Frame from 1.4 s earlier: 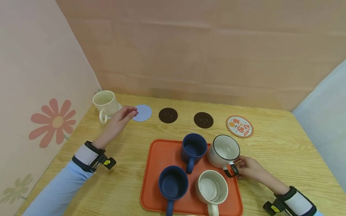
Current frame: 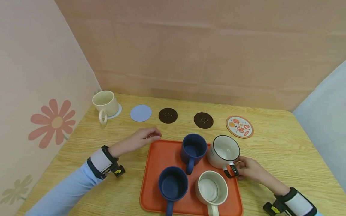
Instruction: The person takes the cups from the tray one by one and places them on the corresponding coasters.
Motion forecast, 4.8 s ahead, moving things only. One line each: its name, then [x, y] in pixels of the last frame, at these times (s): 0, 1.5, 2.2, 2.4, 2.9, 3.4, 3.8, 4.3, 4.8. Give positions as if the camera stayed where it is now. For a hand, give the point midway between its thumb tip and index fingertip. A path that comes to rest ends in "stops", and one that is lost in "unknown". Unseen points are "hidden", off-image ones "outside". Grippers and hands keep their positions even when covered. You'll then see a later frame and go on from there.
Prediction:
left hand: [162, 139] [181, 158] [187, 163] [188, 165] [192, 169] [194, 171] [192, 170] [186, 167] [181, 164]

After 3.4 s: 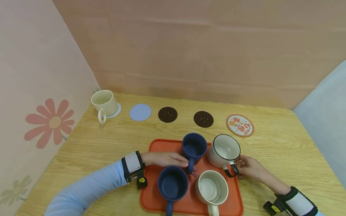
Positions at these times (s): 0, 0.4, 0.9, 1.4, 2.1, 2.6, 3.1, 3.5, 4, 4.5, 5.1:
dark blue mug: [194, 149] [193, 148] [191, 148] [189, 148] [185, 147] [185, 146] [182, 140] [178, 129] [173, 119] [163, 106] [155, 99]
left hand: [194, 171] [192, 170] [186, 167] [181, 164] [171, 152] [171, 150] [167, 143] [162, 135] [158, 124] [149, 113] [143, 105]

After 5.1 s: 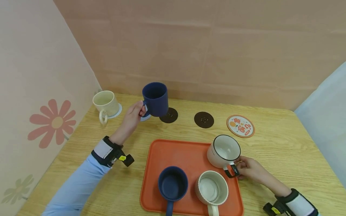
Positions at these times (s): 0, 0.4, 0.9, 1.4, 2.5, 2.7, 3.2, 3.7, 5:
dark blue mug: [156, 100] [150, 98] [145, 98] [142, 98] [139, 102] [139, 102] [139, 104] stops
left hand: [143, 106] [139, 104] [136, 103] [134, 103] [132, 106] [132, 106] [134, 108] [135, 110] [133, 107]

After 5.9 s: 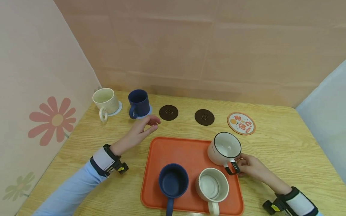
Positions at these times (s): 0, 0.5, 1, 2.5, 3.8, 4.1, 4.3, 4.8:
left hand: [160, 125] [165, 137] [165, 143] [175, 148] [180, 153] [176, 154] [173, 155] [162, 163]

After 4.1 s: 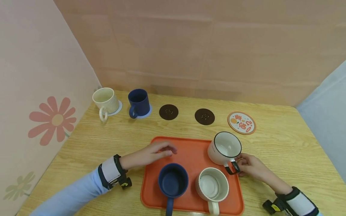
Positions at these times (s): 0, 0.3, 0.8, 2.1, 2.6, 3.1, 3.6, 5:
left hand: [176, 154] [173, 155] [162, 162] [159, 204] [164, 211] [164, 214] outside [162, 205]

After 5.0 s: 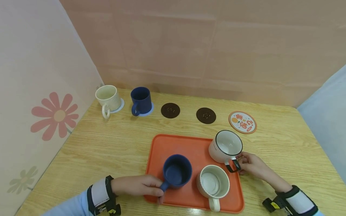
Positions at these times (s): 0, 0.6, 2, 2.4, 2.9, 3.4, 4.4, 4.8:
dark blue mug: [177, 172] [178, 164] [179, 141] [179, 134] [174, 119] [173, 113] [171, 101] [171, 102]
left hand: [164, 201] [159, 177] [161, 151] [161, 144] [157, 130] unknown

